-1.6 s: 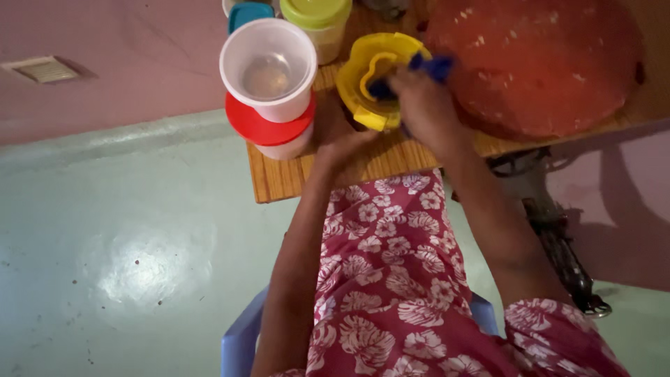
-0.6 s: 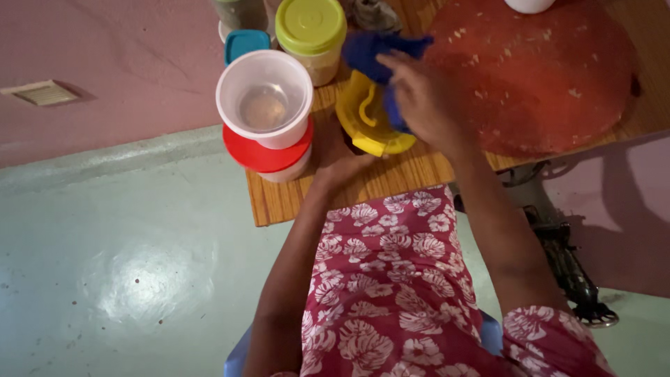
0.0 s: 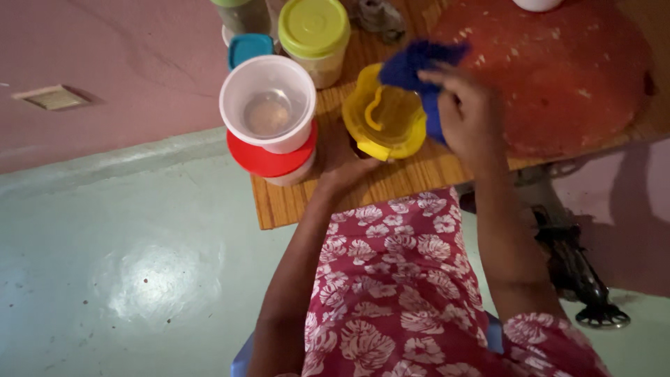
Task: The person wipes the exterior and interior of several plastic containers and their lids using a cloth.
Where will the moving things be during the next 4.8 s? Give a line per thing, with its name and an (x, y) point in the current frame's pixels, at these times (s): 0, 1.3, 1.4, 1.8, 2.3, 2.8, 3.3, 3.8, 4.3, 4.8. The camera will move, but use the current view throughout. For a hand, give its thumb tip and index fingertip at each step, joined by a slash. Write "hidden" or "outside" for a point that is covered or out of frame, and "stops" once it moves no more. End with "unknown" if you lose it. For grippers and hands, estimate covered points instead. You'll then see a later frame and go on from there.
blue cloth: (421, 71) (358, 103) (374, 120) (430, 155) (423, 149) (460, 95) (451, 116) (472, 156) (396, 119) (439, 180)
yellow plastic container with side clips: (383, 115) (383, 115) (387, 117) (391, 121) (385, 112) (395, 111) (394, 117) (396, 130) (393, 137) (391, 139)
translucent yellow lid with handle: (385, 111) (384, 109) (388, 111) (391, 117) (386, 108) (396, 108) (394, 113) (396, 127) (398, 132) (393, 135)
left hand: (393, 158)/(378, 119) (383, 156)/(363, 118) (384, 160)/(361, 125) (389, 173)/(350, 137) (384, 160)/(378, 135) (399, 183)/(359, 139) (397, 163)/(369, 121) (394, 176)/(349, 134) (392, 181)/(334, 132) (396, 184)/(342, 131)
right hand: (430, 96)/(413, 79) (380, 121)/(353, 103) (397, 138)/(370, 124) (450, 154)/(456, 134) (438, 122)/(420, 113) (477, 99)/(463, 93) (450, 126)/(448, 125) (473, 168)/(469, 154) (368, 143)/(357, 112) (446, 179)/(427, 159)

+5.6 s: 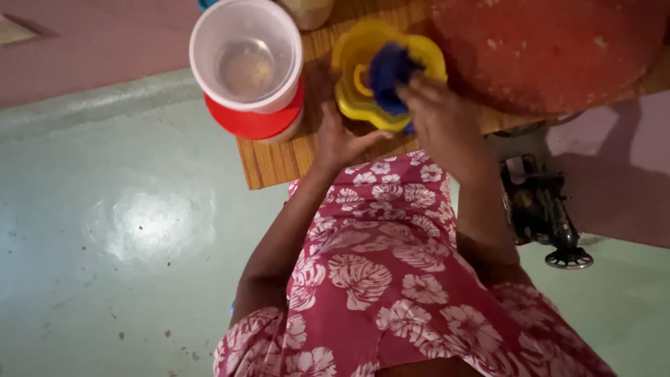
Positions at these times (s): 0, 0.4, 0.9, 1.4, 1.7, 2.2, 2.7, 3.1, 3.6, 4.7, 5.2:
blue cloth: (392, 75) (363, 39) (472, 55) (460, 68) (444, 121) (443, 85) (479, 90) (413, 112) (397, 27) (380, 38) (445, 103)
yellow plastic container with side clips: (385, 80) (384, 82) (388, 71) (400, 81) (399, 82) (399, 78) stops
translucent yellow lid with handle: (385, 75) (385, 73) (388, 66) (400, 78) (400, 77) (399, 73) stops
left hand: (389, 133)/(337, 78) (392, 127)/(340, 80) (392, 128)/(339, 70) (407, 148)/(371, 106) (408, 136)/(378, 100) (393, 131)/(353, 83) (388, 130)/(352, 86) (388, 133)/(352, 87) (389, 129)/(331, 89) (386, 129)/(330, 81) (387, 127)/(335, 79)
right hand: (415, 102)/(401, 87) (382, 47)/(374, 21) (492, 74)/(480, 63) (468, 69)/(474, 65) (455, 119)/(462, 108) (446, 86)/(454, 86) (474, 90)/(481, 84) (405, 123)/(415, 114) (394, 59)/(400, 47) (385, 73)/(381, 56) (456, 113)/(449, 104)

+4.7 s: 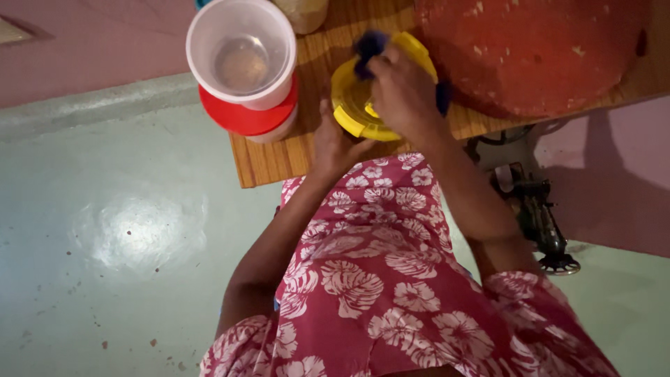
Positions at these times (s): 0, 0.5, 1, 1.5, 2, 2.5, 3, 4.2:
blue cloth: (370, 52) (431, 116) (340, 87) (400, 84) (341, 111) (474, 91) (419, 97) (480, 77)
yellow plastic container with side clips: (381, 90) (385, 89) (386, 89) (383, 91) (393, 86) (390, 90) (391, 89) (392, 80)
translucent yellow lid with handle: (381, 86) (386, 85) (388, 84) (384, 87) (394, 80) (391, 86) (392, 85) (393, 77)
left hand: (375, 139)/(322, 91) (376, 137)/(326, 90) (374, 138)/(337, 98) (377, 138)/(332, 92) (376, 140)/(345, 100) (379, 136)/(335, 89) (379, 137)/(335, 92) (337, 117)/(333, 106)
right hand: (374, 85)/(371, 70) (441, 126)/(435, 116) (362, 102)/(351, 88) (412, 107)/(404, 97) (372, 117)/(350, 105) (488, 106)/(468, 96) (444, 120)/(426, 118) (510, 71)/(514, 53)

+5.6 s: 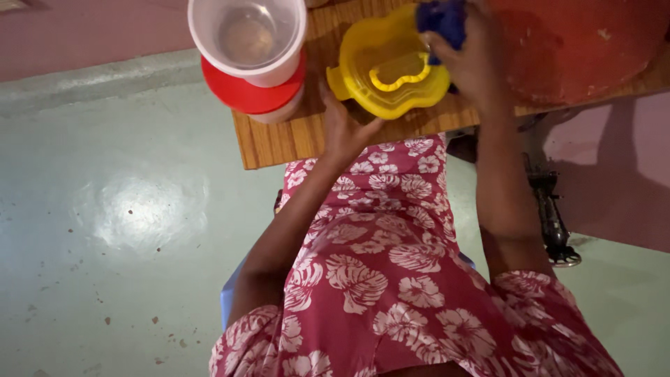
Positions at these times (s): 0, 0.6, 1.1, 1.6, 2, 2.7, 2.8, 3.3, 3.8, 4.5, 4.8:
blue cloth: (442, 23) (484, 16) (398, 60) (458, 97) (504, 136) (496, 137) (502, 139) (414, 113) (432, 96) (386, 154) (479, 115)
yellow plastic container with side clips: (396, 65) (398, 66) (404, 65) (397, 64) (412, 57) stops
translucent yellow lid with handle: (398, 61) (402, 61) (407, 60) (395, 59) (395, 53) (371, 29) (390, 62) (421, 75) (413, 106) (394, 91) (392, 102)
left hand: (389, 116)/(326, 73) (388, 113)/(339, 77) (384, 118)/(334, 79) (381, 117)/(323, 84) (414, 119)/(411, 76) (353, 37)/(334, 5) (353, 64)/(357, 43) (365, 103)/(398, 101) (369, 133)/(398, 119) (348, 109)/(378, 107) (323, 109)/(363, 94)
right hand: (430, 35)/(444, 14) (463, 22)/(478, 3) (344, 95)/(337, 61) (459, 126)/(453, 111) (525, 142)/(532, 122) (506, 154)/(514, 125) (538, 153)/(532, 121) (417, 139)/(425, 129) (427, 102)/(445, 89) (388, 174)/(388, 162) (463, 129)/(482, 105)

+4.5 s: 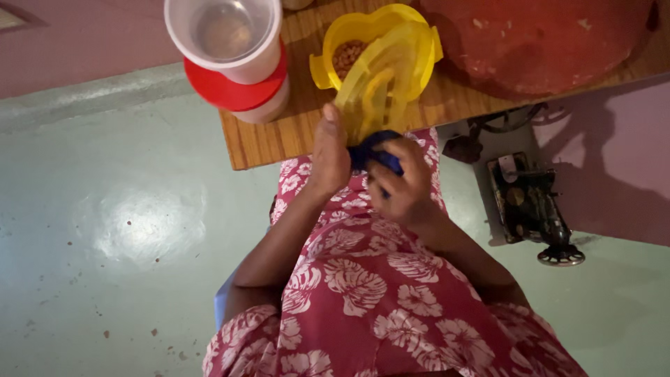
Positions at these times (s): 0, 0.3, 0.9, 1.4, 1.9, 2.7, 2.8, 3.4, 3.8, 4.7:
blue cloth: (375, 153) (462, 109) (397, 144) (412, 156) (405, 135) (394, 150) (398, 157) (435, 110) (405, 177) (446, 143)
translucent yellow lid with handle: (379, 90) (377, 101) (377, 109) (397, 125) (387, 114) (375, 112) (381, 120) (395, 134) (378, 123) (380, 122)
left hand: (334, 109)/(365, 107) (309, 111)/(349, 95) (312, 111)/(363, 101) (345, 127)/(374, 143) (339, 129)/(373, 125) (324, 124)/(360, 119) (328, 120)/(357, 129) (351, 137)/(382, 139) (326, 138)/(366, 129) (310, 131)/(355, 111)
right hand: (378, 172)/(377, 161) (448, 124)/(464, 99) (405, 157)/(387, 139) (409, 162)/(405, 147) (401, 143)/(403, 119) (394, 145)/(398, 125) (398, 155)/(400, 137) (440, 113)/(429, 95) (413, 175)/(414, 154) (450, 157)/(441, 146)

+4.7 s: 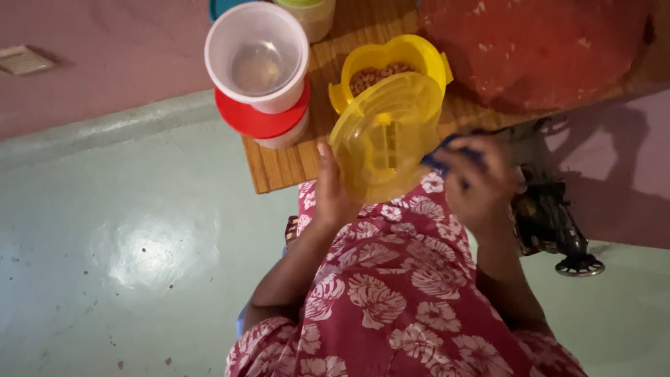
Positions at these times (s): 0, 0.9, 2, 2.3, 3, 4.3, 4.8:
blue cloth: (450, 155) (417, 168) (468, 107) (431, 116) (400, 125) (439, 126) (402, 151)
translucent yellow lid with handle: (385, 136) (390, 129) (390, 130) (377, 126) (349, 98) (369, 112) (380, 143)
left hand: (318, 145)/(360, 126) (318, 148)/(367, 128) (320, 144)/(366, 122) (318, 142)/(358, 122) (290, 136)/(328, 107) (307, 136)/(346, 111) (328, 154)/(362, 137)
right hand: (454, 169)/(445, 158) (415, 184)/(409, 183) (471, 122)/(470, 109) (427, 135)/(428, 111) (405, 135)/(403, 104) (435, 143)/(426, 133) (398, 167)/(401, 146)

